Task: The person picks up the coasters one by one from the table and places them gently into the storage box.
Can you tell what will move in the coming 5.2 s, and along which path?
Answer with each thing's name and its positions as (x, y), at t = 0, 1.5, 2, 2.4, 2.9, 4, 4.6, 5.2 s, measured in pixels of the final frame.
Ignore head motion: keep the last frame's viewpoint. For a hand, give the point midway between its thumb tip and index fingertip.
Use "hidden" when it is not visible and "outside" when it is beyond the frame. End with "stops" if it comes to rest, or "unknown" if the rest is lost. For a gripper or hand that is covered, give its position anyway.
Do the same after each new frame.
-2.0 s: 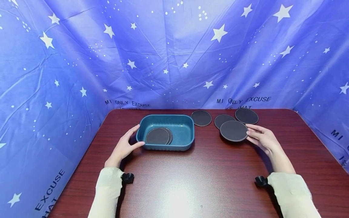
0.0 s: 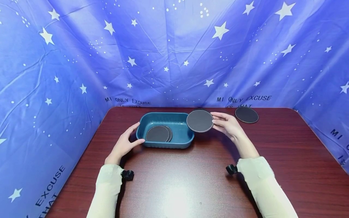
round black coaster: (200, 121) (160, 125) (157, 131) (158, 133) stops
right hand: (215, 117) (174, 120) (168, 125) (169, 129) (171, 127) (181, 126) (201, 126) (223, 124)

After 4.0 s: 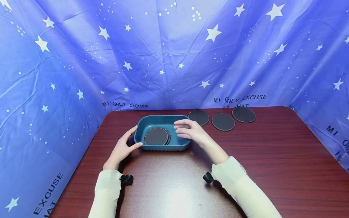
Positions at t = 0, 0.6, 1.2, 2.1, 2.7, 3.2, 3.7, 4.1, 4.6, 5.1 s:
right hand: (178, 127) (197, 127) (220, 125) (254, 105) (262, 107) (254, 111) (250, 114) (251, 113) (258, 116) (258, 116)

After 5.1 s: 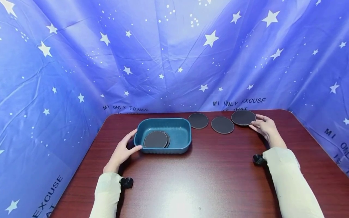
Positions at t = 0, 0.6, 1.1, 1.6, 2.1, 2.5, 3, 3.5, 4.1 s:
round black coaster: (244, 117) (242, 115) (234, 115) (223, 117) (207, 120) (196, 122) (183, 124) (168, 126) (156, 134)
right hand: (257, 118) (256, 117) (250, 115) (238, 117) (221, 118) (210, 119) (197, 121) (182, 122) (167, 130)

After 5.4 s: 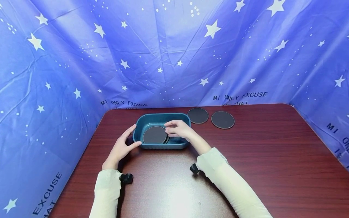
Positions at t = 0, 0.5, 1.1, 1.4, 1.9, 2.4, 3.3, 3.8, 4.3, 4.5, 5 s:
right hand: (168, 128) (173, 126) (192, 122) (202, 120) (221, 113) (232, 109) (234, 115) (230, 120) (229, 120) (229, 120) (233, 121)

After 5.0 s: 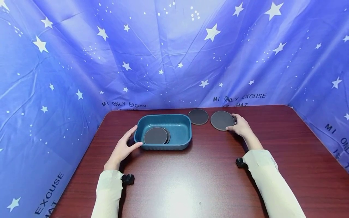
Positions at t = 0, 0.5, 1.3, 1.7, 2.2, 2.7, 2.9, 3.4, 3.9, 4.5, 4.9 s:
round black coaster: (222, 121) (221, 123) (220, 123) (218, 121) (210, 119) (198, 119) (195, 119) (181, 122) (172, 126) (163, 130) (159, 133)
right hand: (233, 121) (234, 124) (235, 122) (232, 120) (225, 118) (214, 117) (210, 117) (195, 119) (186, 122) (175, 126) (169, 129)

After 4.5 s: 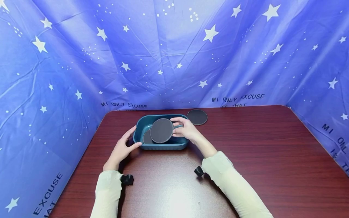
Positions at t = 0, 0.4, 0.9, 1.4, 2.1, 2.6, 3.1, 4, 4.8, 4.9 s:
round black coaster: (162, 130) (158, 133) (158, 135) (156, 136) stops
right hand: (174, 126) (168, 130) (168, 132) (167, 131) (172, 124) (182, 117) (194, 109) (209, 109) (205, 115) (205, 116)

